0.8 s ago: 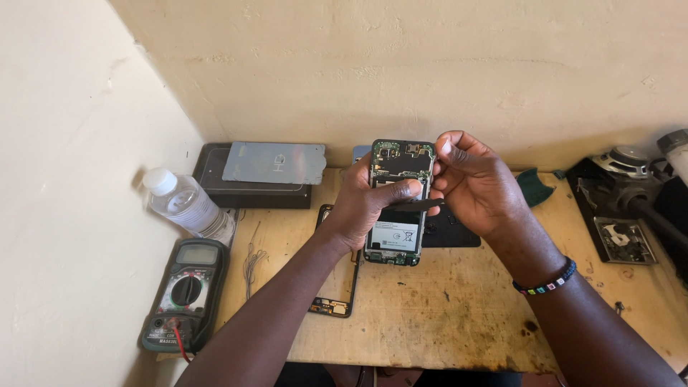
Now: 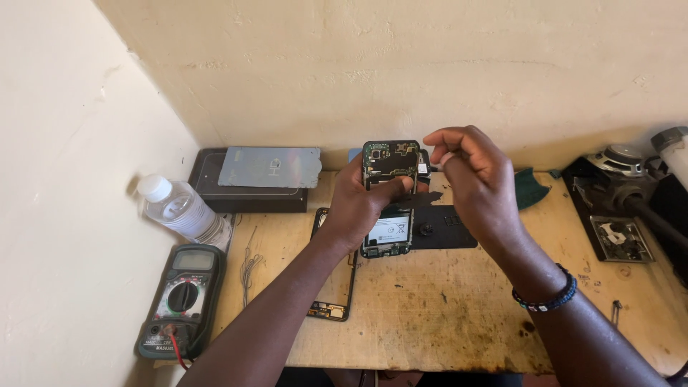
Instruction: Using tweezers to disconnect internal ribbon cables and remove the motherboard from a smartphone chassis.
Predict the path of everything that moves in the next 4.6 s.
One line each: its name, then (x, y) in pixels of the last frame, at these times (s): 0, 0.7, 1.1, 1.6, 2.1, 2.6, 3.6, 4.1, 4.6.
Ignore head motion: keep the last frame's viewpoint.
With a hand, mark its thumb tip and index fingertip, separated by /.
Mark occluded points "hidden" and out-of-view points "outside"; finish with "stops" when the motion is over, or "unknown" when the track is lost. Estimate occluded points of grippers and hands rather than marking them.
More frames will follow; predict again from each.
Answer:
green phone motherboard: (391, 159) (390, 158) (388, 158) (397, 162) (401, 164) (404, 163) (391, 154) (391, 151) (399, 142)
right hand: (452, 156)/(426, 140) (427, 158)/(418, 140) (432, 156)/(421, 143) (421, 157)/(422, 155) (427, 159)/(426, 154) (430, 158)/(427, 151) (412, 168)/(416, 147) (416, 161)/(418, 146) (429, 151)/(427, 141)

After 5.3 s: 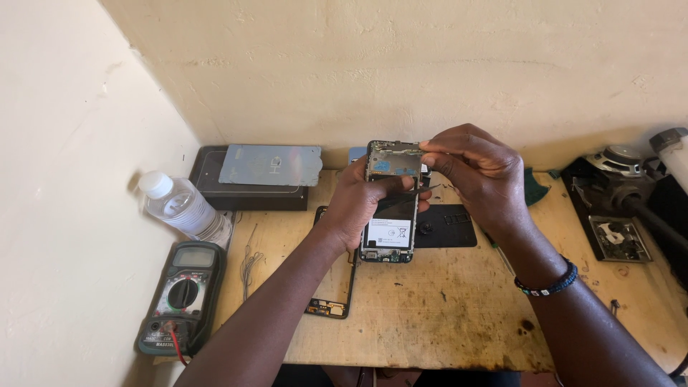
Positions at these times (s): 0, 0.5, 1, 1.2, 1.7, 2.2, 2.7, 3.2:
opened smartphone chassis with battery: (391, 203) (391, 203) (390, 203) (393, 205) (399, 220) stops
green phone motherboard: (396, 148) (395, 152) (396, 151) (406, 144) (426, 138) (430, 138) (433, 139) (450, 116)
left hand: (415, 180)/(414, 163) (414, 177)/(413, 162) (415, 182)/(414, 166) (420, 184)/(418, 167) (430, 204)/(430, 184) (429, 206)/(434, 162) (429, 207)/(432, 157) (424, 205)/(422, 163)
right hand: (426, 154)/(422, 144) (424, 156)/(416, 152) (425, 157)/(413, 155) (435, 147)/(431, 141) (454, 134)/(450, 134) (456, 134)/(451, 132) (462, 132)/(456, 131) (482, 115)/(479, 116)

